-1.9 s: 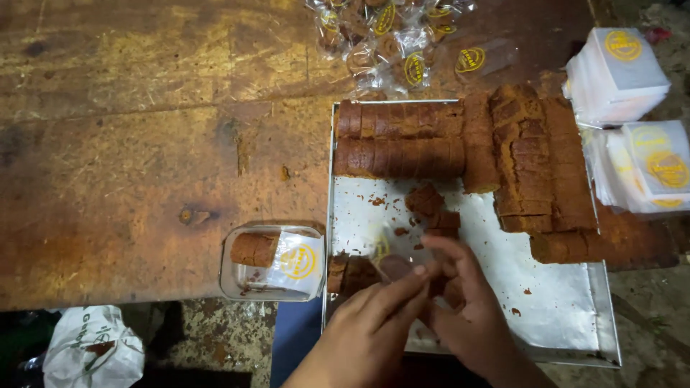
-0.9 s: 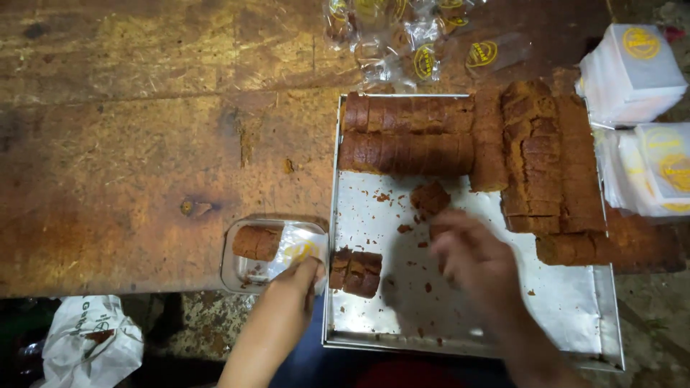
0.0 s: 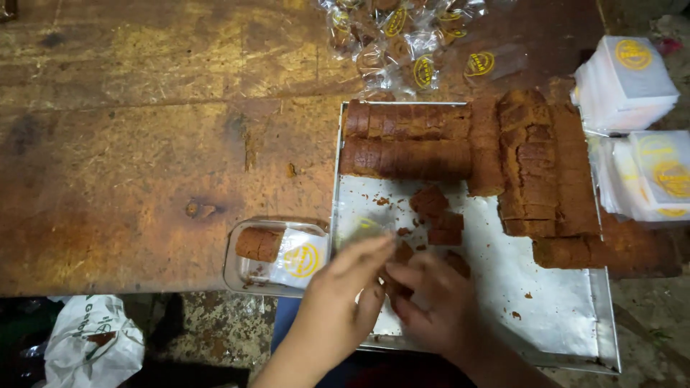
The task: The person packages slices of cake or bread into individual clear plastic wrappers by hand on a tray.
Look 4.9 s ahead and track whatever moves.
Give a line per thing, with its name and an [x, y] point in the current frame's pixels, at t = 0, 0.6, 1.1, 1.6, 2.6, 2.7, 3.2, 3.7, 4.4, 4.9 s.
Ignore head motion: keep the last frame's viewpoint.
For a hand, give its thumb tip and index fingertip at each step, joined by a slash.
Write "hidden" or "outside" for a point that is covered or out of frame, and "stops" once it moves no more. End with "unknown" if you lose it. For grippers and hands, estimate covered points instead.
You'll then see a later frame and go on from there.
clear wrapper with yellow logo: [369, 237] [374, 233] [423, 175] hidden hidden hidden hidden hidden hidden hidden
brown cake slice: [401, 259] [408, 259] [432, 177] hidden hidden hidden hidden hidden hidden hidden
brown cake slice: hidden hidden [399, 256] [390, 267] [402, 270] hidden hidden hidden hidden hidden
brown cake slice: [343, 270] [343, 270] [343, 270] [343, 270] [343, 270] [344, 273] [347, 288] [365, 269] hidden hidden
brown cake slice: hidden hidden hidden hidden hidden hidden [450, 220] [450, 220] [439, 233] [371, 273]
left hand: [376, 284]/[391, 242] [383, 296]/[400, 250] [320, 288]/[337, 258] [308, 277]/[316, 263] [390, 299]/[414, 271] [359, 292]/[385, 262] [300, 271]/[305, 262] [346, 281]/[364, 238] [316, 276]/[310, 276] [351, 284]/[372, 242]
right hand: [394, 296]/[392, 276] [407, 301]/[400, 284] [448, 257]/[431, 233] [394, 290]/[398, 268] [394, 273]/[373, 242] [404, 281]/[385, 270] [359, 295]/[362, 290] [371, 288]/[369, 257] [438, 250]/[441, 209] [386, 295]/[387, 283]

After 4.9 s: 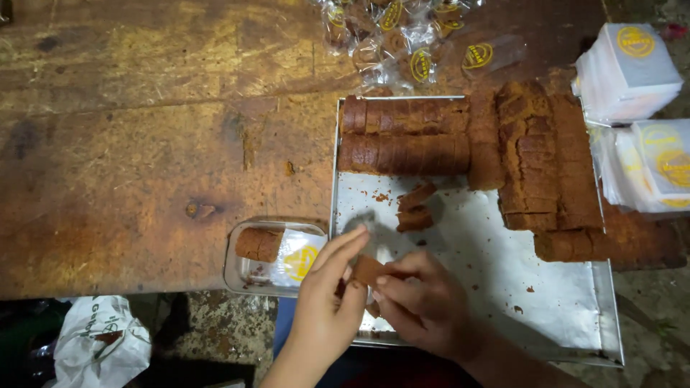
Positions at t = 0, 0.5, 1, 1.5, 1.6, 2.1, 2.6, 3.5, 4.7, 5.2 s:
brown cake slice: [369, 271] [428, 218] hidden hidden hidden hidden hidden hidden hidden hidden
clear wrapper with yellow logo: hidden [300, 257] [301, 255] [326, 214] [339, 216] hidden hidden hidden hidden hidden
brown cake slice: [414, 220] [419, 218] [423, 216] [363, 252] [379, 256] hidden hidden hidden hidden hidden
brown cake slice: [416, 196] [416, 196] [416, 196] [416, 196] [416, 196] [416, 196] [408, 210] [438, 65] hidden hidden
round brown cake slice: hidden [378, 299] [378, 299] [378, 299] [378, 299] [378, 299] [378, 299] [378, 299] [370, 253] hidden
left hand: [349, 282]/[368, 239] [341, 301]/[362, 269] [301, 277]/[306, 270] [348, 272]/[365, 222] [359, 272]/[374, 225] [315, 283]/[314, 267] [312, 273]/[305, 272] [311, 280]/[326, 265] [388, 317]/[399, 288] [312, 286]/[317, 279]
right hand: [383, 292]/[384, 280] [447, 228]/[437, 192] [430, 233]/[419, 205] [377, 275]/[372, 263] [380, 276]/[372, 245] [472, 215]/[529, 164] [397, 229]/[408, 201] [449, 227]/[458, 173] [390, 281]/[397, 249] [519, 256]/[521, 237]

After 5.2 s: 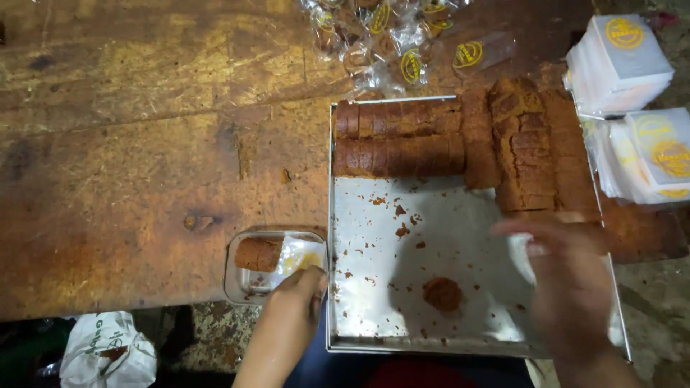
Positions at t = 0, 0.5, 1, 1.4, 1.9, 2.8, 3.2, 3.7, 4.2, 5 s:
round brown cake slice: [442, 293] [405, 276] [379, 295] hidden hidden hidden hidden hidden hidden hidden
round brown cake slice: hidden hidden hidden hidden [446, 218] [446, 218] [446, 218] [351, 275] [379, 273] hidden
round brown cake slice: hidden hidden hidden hidden hidden [378, 275] [378, 275] hidden hidden [353, 296]
left hand: [314, 295]/[318, 288] [339, 292]/[356, 262] [395, 345]/[429, 308] [318, 295]/[321, 291] [320, 285]/[326, 280] [406, 344]/[436, 314] [313, 305]/[320, 283] [320, 291]/[335, 272] [361, 332]/[387, 294] [311, 296]/[322, 282]
right hand: [518, 257]/[519, 237] [415, 294]/[420, 275] [405, 291]/[396, 276] [592, 223]/[637, 171] [454, 299]/[451, 257] [414, 282]/[409, 264] [453, 218]/[454, 198] [365, 294]/[368, 261] [380, 275]/[374, 247] [354, 312]/[354, 300]

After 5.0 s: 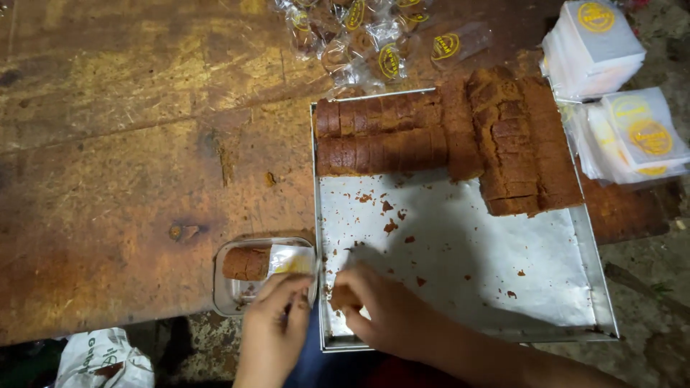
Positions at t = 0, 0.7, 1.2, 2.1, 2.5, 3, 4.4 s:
round brown cake slice: [345, 295] [360, 172] hidden hidden hidden hidden hidden
brown cake slice: [465, 170] [465, 170] [427, 217] hidden hidden hidden hidden
brown cake slice: hidden hidden [462, 160] [410, 208] [387, 230] [361, 277] hidden
left hand: [301, 298]/[312, 283] [318, 304]/[334, 287] [301, 294]/[307, 283] [303, 288]/[303, 280] [301, 289]/[307, 278] [339, 311]/[344, 267] [352, 307]/[366, 260]
right hand: [346, 311]/[346, 299] [414, 219]/[397, 173] [425, 231]/[430, 211] [471, 170]/[465, 130] [394, 248]/[395, 220] [354, 297]/[349, 272] [368, 263]/[364, 245]

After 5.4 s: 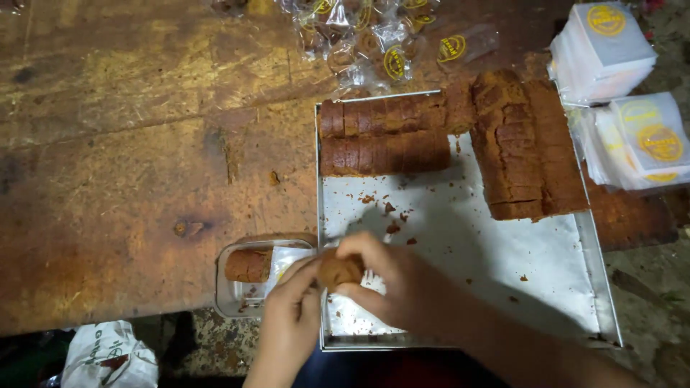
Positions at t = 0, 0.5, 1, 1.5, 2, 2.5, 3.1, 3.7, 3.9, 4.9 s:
brown cake slice: [340, 269] [384, 262] hidden hidden hidden hidden hidden hidden hidden hidden
clear wrapper with yellow logo: hidden [294, 275] [293, 270] [294, 237] [275, 245] [276, 246] [273, 244] [345, 260] [373, 254] hidden
brown cake slice: hidden hidden hidden [405, 181] [399, 225] [410, 226] [407, 226] [373, 263] hidden hidden
small clear container with cake and wrappers: [266, 277] [266, 277] [266, 277] [263, 261] stops
left hand: [311, 289]/[328, 255] [372, 313]/[386, 276] [309, 298]/[304, 294] [299, 259]/[305, 241] [293, 266]/[306, 250] [294, 266]/[309, 252] [296, 269]/[311, 252] [360, 284]/[364, 239] [382, 293]/[388, 245] [302, 265]/[307, 254]
right hand: [348, 281]/[343, 260] [393, 257]/[371, 220] [473, 139]/[474, 123] [416, 181]/[406, 168] [403, 231]/[388, 212] [411, 292]/[407, 284] [405, 247]/[401, 209] [382, 285]/[375, 250] [382, 273]/[372, 260] [479, 106]/[496, 62]

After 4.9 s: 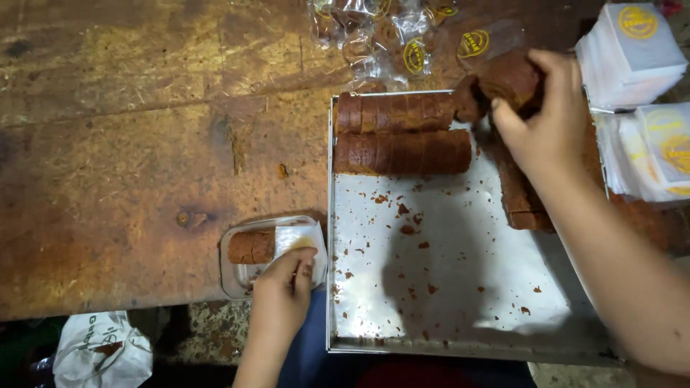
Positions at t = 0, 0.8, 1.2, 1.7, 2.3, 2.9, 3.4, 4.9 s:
brown cake slice: [470, 99] [392, 275] [420, 267] hidden hidden hidden hidden hidden
brown cake slice: hidden hidden hidden [400, 290] [381, 267] [376, 262] hidden hidden
clear wrapper with yellow logo: hidden [298, 257] [298, 257] [298, 250] [361, 231] [360, 232] hidden hidden
brown cake slice: hidden [477, 116] [477, 116] [477, 116] [477, 116] [477, 116] [477, 116] [369, 269]
left hand: [307, 264]/[312, 253] [369, 291]/[389, 244] [408, 319]/[426, 294] [303, 260]/[299, 264] [346, 276]/[368, 237] [362, 279]/[373, 231] [312, 256]/[314, 245] [349, 281]/[351, 235]
right hand: [500, 109]/[523, 63] [403, 286]/[401, 276] [411, 268]/[402, 235] [399, 309]/[405, 284] [390, 285]/[387, 278] [390, 287]/[376, 273] [481, 155]/[478, 106] [374, 295]/[366, 288]

